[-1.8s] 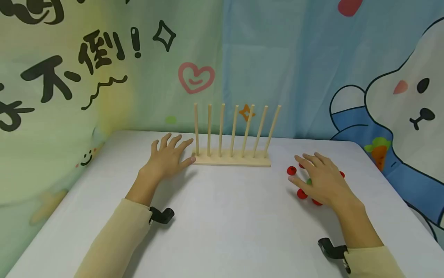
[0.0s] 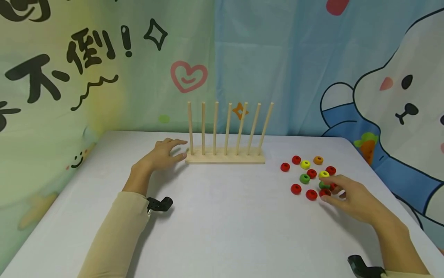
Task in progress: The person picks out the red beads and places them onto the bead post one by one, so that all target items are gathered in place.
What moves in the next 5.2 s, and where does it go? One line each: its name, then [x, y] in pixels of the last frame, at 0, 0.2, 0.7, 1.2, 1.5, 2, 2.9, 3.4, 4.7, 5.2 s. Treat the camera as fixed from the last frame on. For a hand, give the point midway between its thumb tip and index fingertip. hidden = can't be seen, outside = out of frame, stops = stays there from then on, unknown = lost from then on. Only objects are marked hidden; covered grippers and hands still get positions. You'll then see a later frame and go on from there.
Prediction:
red bead: [325, 193] [325, 193] [325, 193] [327, 200] [326, 199] [322, 184] [297, 171] [279, 162] [243, 152] [232, 149]
right hand: [323, 190] [325, 191] [324, 195] [325, 200] [324, 199] [321, 185] [297, 172] [280, 163] [246, 154] [235, 151]

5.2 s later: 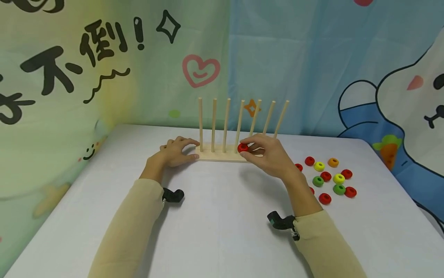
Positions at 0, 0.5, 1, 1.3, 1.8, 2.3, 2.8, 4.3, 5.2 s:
red bead: [243, 148] [231, 143] [219, 142] [215, 134] [207, 126] [202, 115] [203, 102] [201, 149] [201, 149]
right hand: [246, 150] [233, 145] [223, 144] [218, 137] [210, 129] [206, 117] [205, 104] [203, 99] [233, 120]

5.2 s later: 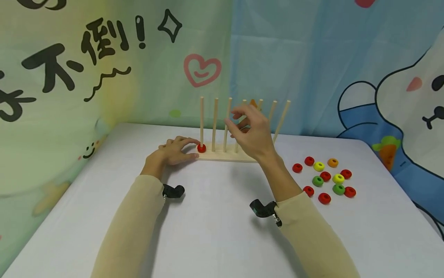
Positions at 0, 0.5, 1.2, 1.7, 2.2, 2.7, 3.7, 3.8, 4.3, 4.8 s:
right hand: [234, 119] [249, 129] [268, 140] [279, 149] [296, 157] [303, 166] [317, 181] [318, 183] [318, 189] [318, 192]

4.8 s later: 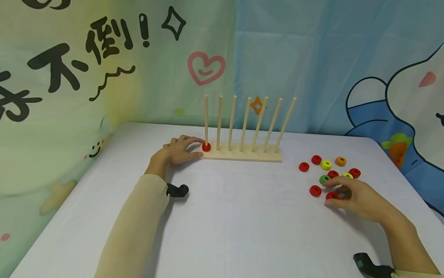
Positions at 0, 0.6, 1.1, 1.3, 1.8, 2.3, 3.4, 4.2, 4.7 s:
red bead: [332, 198] [330, 191] [332, 184] [329, 180] [316, 171] [306, 162] [275, 151] [258, 142] [249, 140]
right hand: [326, 192] [326, 190] [327, 184] [325, 181] [314, 172] [304, 164] [274, 151] [258, 145] [250, 142]

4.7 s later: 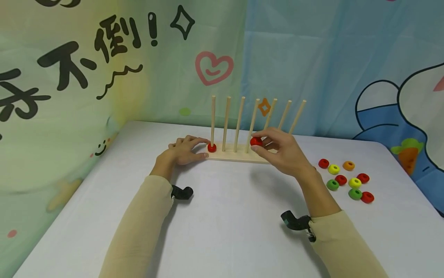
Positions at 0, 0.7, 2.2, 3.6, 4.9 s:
red bead: [256, 142] [240, 133] [215, 95] [212, 144] [212, 144]
right hand: [258, 144] [241, 135] [217, 97] [217, 107] [248, 139]

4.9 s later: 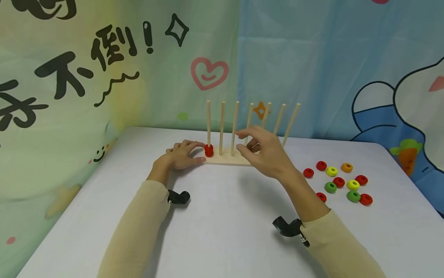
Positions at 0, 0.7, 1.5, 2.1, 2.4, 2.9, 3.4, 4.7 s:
right hand: [242, 143] [268, 151] [296, 157] [304, 165] [310, 171] [319, 178] [319, 186] [317, 189]

